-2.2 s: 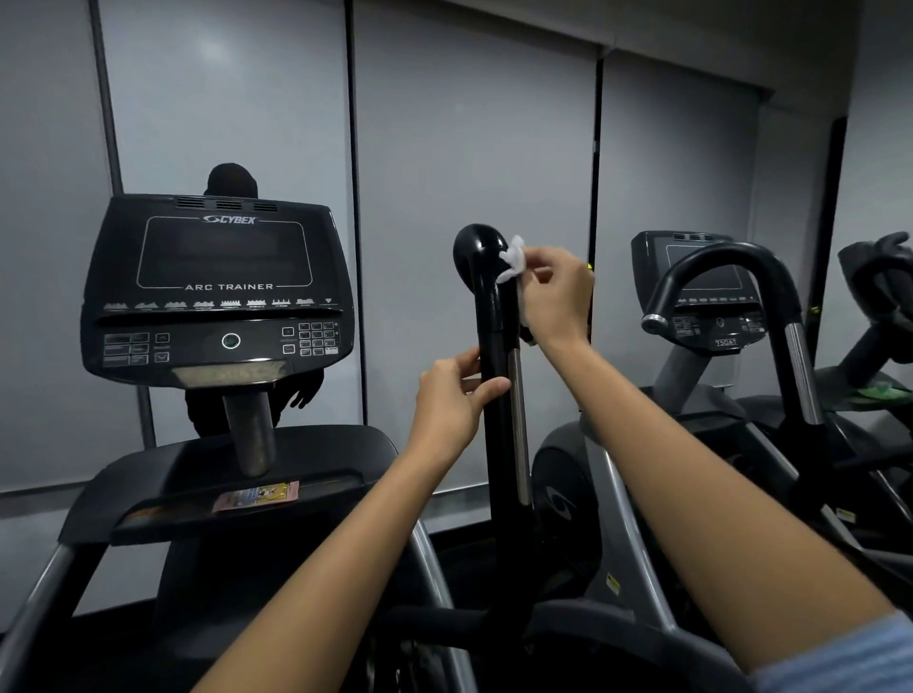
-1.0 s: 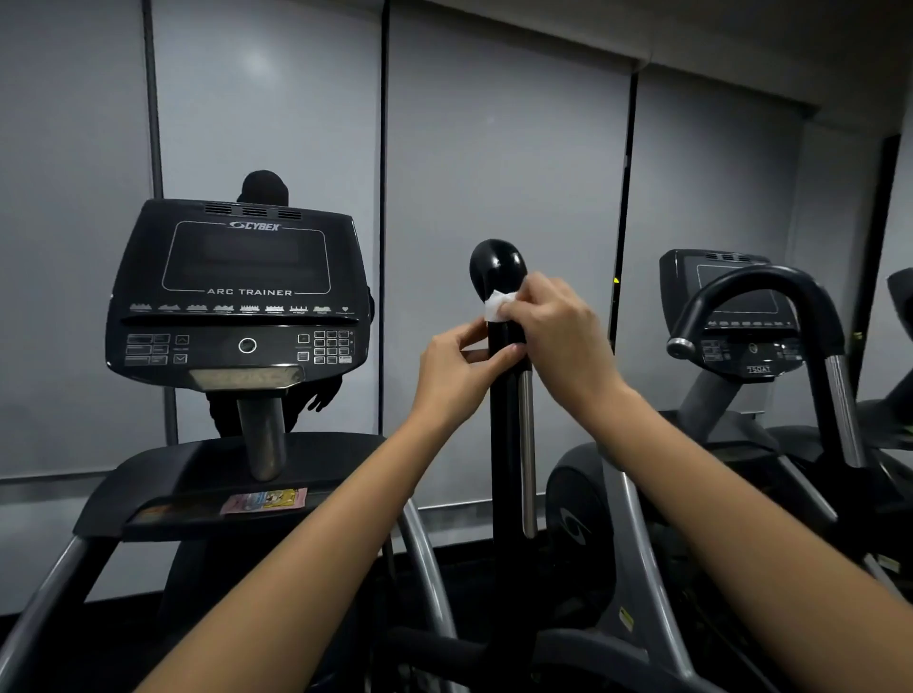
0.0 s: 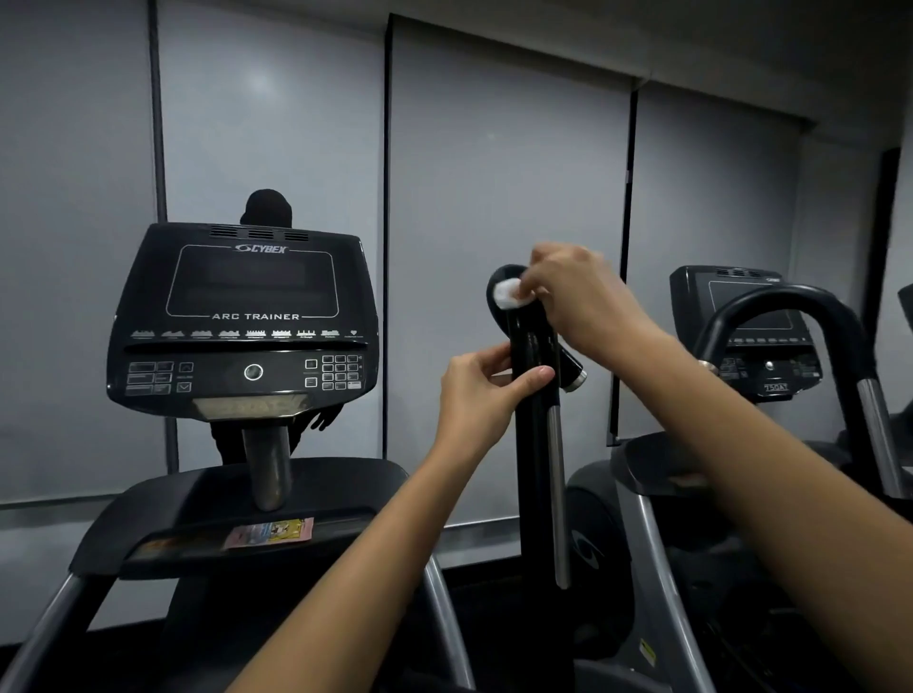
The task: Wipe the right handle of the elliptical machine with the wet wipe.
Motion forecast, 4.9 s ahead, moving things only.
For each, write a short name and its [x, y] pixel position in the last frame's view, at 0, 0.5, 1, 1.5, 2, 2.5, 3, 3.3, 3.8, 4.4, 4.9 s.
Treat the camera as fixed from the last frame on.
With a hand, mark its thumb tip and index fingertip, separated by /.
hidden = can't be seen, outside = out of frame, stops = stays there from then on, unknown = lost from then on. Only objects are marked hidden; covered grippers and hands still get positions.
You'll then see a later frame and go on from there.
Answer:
white wet wipe: [509, 294] [496, 266] [496, 264] [507, 257] hidden hidden hidden [551, 357] [558, 351] [569, 332] [584, 366]
right hand: [534, 280]/[530, 282] [522, 254]/[504, 252] [509, 259]/[499, 256] [511, 256]/[517, 269] [520, 271]/[527, 297] [537, 314]/[539, 330] [542, 355]/[538, 348] [569, 385]/[558, 372] [578, 367]/[567, 365] [594, 342]/[581, 356] [599, 365]/[586, 384]

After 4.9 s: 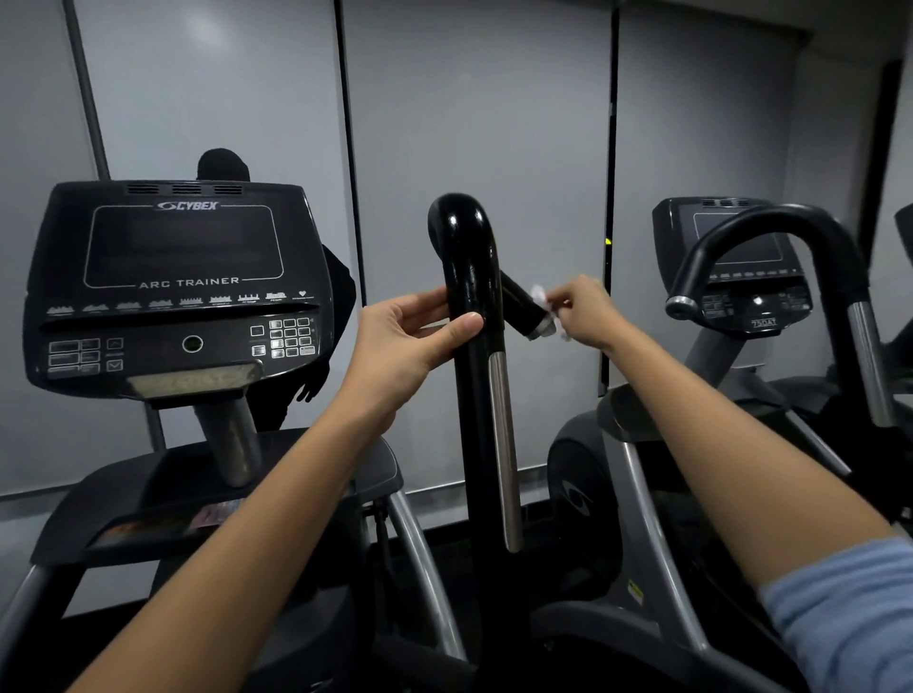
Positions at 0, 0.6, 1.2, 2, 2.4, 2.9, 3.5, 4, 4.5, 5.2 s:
white wet wipe: [548, 309] [528, 304] [542, 284] [544, 320] [542, 328] [533, 313] [539, 314] [522, 288] [503, 257] [468, 200]
right hand: [564, 307]/[551, 329] [554, 324]/[539, 316] [566, 295]/[546, 294] [550, 336]/[537, 327] [535, 337]/[540, 328] [551, 348]/[539, 305] [543, 312]/[534, 314] [538, 311]/[524, 318] [509, 256]/[497, 274] [484, 189]/[441, 195]

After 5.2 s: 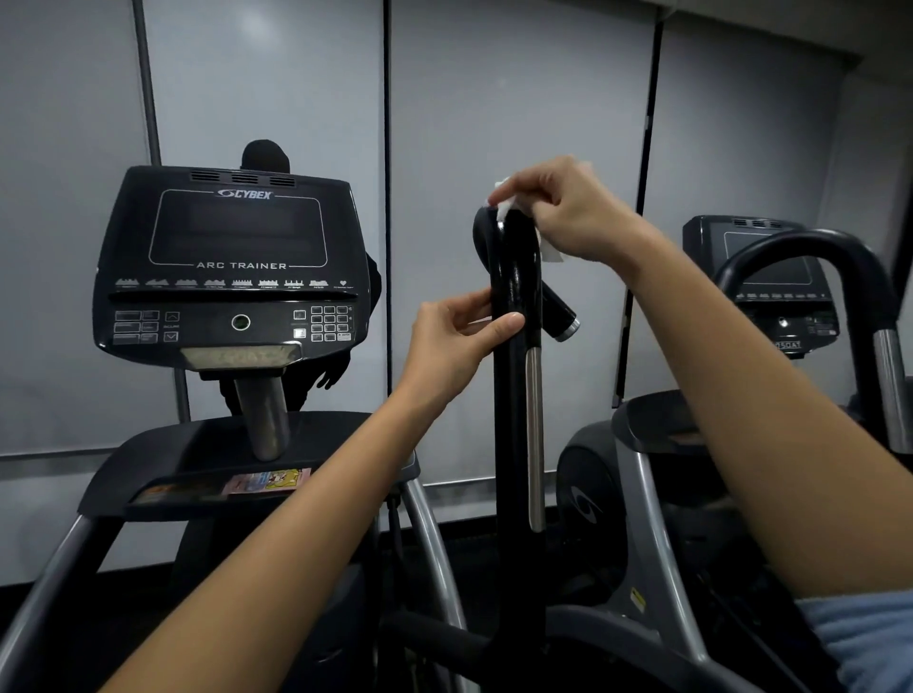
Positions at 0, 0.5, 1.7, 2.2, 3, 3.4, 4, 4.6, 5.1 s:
white wet wipe: [516, 207] [471, 205] [521, 272] [507, 259] [483, 329] [496, 331] [540, 312] [500, 348] [509, 442]
left hand: [517, 322]/[511, 290] [536, 370]/[526, 356] [543, 423]/[525, 399] [544, 424]/[525, 399] [541, 424]/[528, 414] [543, 424]/[528, 404] [544, 425]/[529, 400] [534, 424]/[512, 387] [469, 415]/[481, 418]
right hand: [533, 198]/[492, 201] [480, 208]/[470, 207] [547, 258]/[546, 269] [548, 263]/[525, 261] [524, 342]/[511, 367] [532, 345]/[508, 349] [551, 328]/[538, 311] [524, 372]/[499, 353] [537, 419]/[528, 416]

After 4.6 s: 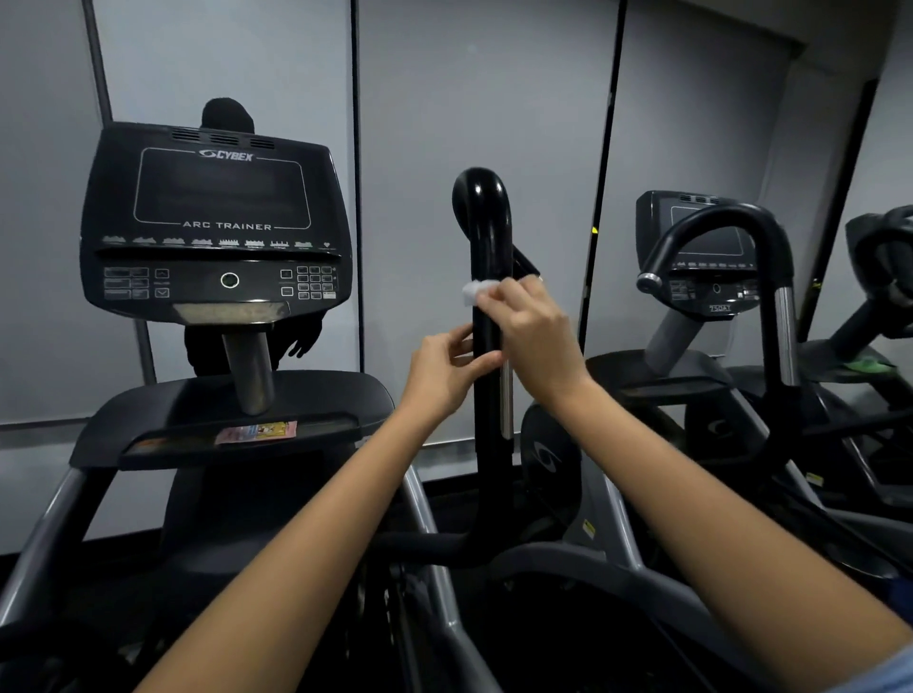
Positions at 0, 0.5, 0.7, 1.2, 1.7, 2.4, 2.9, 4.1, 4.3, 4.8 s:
white wet wipe: [479, 291] [488, 363] [482, 363] [479, 397] [472, 448] [460, 422] [435, 334] [475, 353] [476, 374] [488, 367]
left hand: [506, 352]/[488, 327] [455, 344]/[465, 345] [453, 350]/[465, 352] [497, 360]/[479, 385] [495, 373]/[471, 407] [443, 393]/[472, 409] [444, 320]/[432, 331] [472, 337]/[494, 365] [472, 353]/[494, 381] [477, 335]/[484, 371]
right hand: [499, 311]/[479, 296] [510, 343]/[503, 340] [511, 343]/[506, 343] [481, 397]/[486, 362] [488, 397]/[486, 405] [480, 452]/[462, 440] [529, 407]/[529, 392] [502, 433]/[500, 436] stops

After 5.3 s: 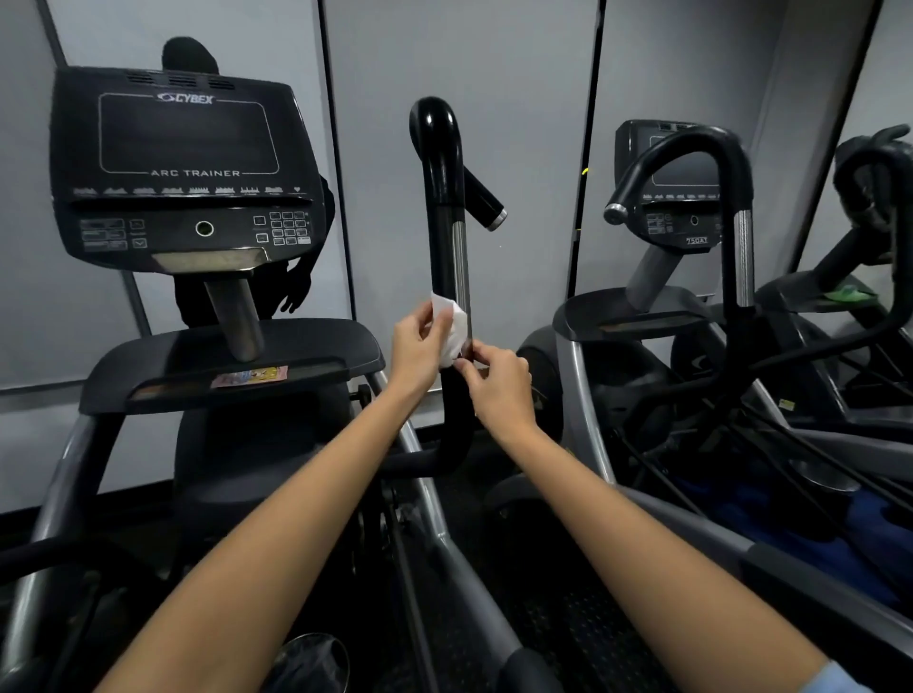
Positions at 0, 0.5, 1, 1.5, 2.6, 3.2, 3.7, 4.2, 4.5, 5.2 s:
white wet wipe: [449, 329] [449, 315] [451, 293] [463, 286] [463, 294] [471, 323] [454, 334] [456, 356] [455, 385] [459, 405]
left hand: [448, 306]/[458, 316] [460, 308]/[428, 280] [465, 297]/[432, 256] [467, 307]/[465, 264] [471, 318]/[466, 311] [462, 351]/[469, 309] [463, 335]/[426, 304] [462, 340]/[454, 335] [462, 374]/[460, 370] [474, 381]/[466, 381]
right hand: [461, 359]/[457, 361] [476, 453]/[461, 387] [477, 459]/[464, 392] [469, 459]/[463, 392] [456, 449]/[460, 387] [452, 457]/[461, 391] [451, 454]/[462, 390] [451, 457]/[461, 391] [457, 462]/[462, 400] [481, 459]/[472, 436]

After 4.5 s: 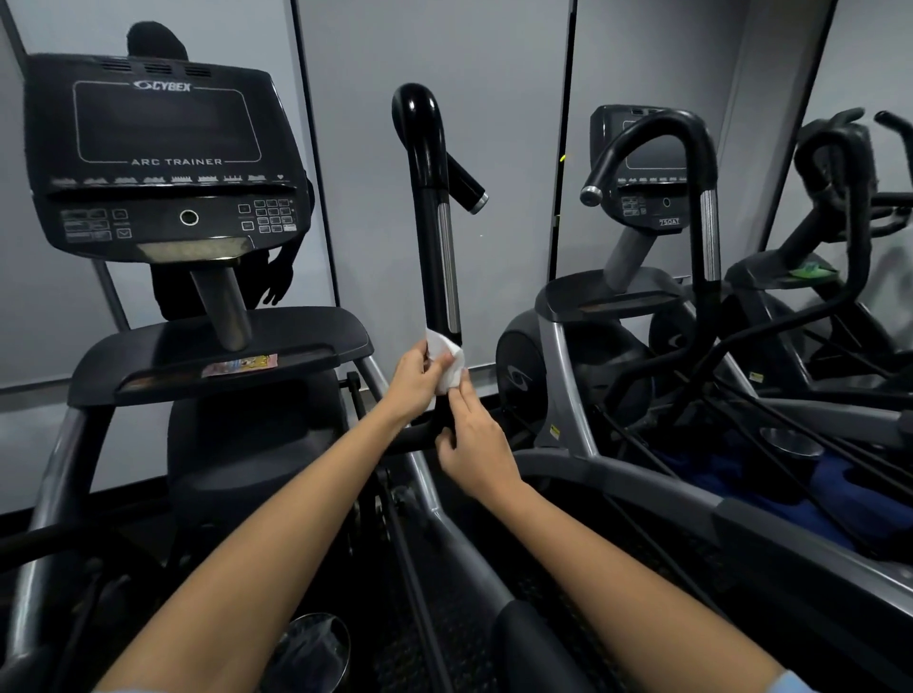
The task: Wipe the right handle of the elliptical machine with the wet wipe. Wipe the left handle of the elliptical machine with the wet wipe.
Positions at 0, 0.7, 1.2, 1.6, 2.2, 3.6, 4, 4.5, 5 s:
white wet wipe: [445, 360] [450, 378] [448, 392] [447, 374] [437, 391] [462, 397] [454, 377] [385, 376] [122, 545]
left hand: [451, 349]/[449, 346] [463, 355]/[455, 355] [465, 340]/[456, 374] [442, 259]/[414, 250] [447, 265]/[434, 254] [445, 267]/[435, 258] [445, 270]/[435, 259] [365, 311]/[385, 341] [87, 539]/[110, 539]
right hand: [449, 430]/[452, 373] [472, 426]/[463, 407] [450, 394]/[448, 372] [434, 397]/[465, 357] [444, 441]/[456, 388] [439, 403]/[452, 424] [455, 394]/[466, 358] [387, 362]/[377, 354] [154, 566]/[161, 551]

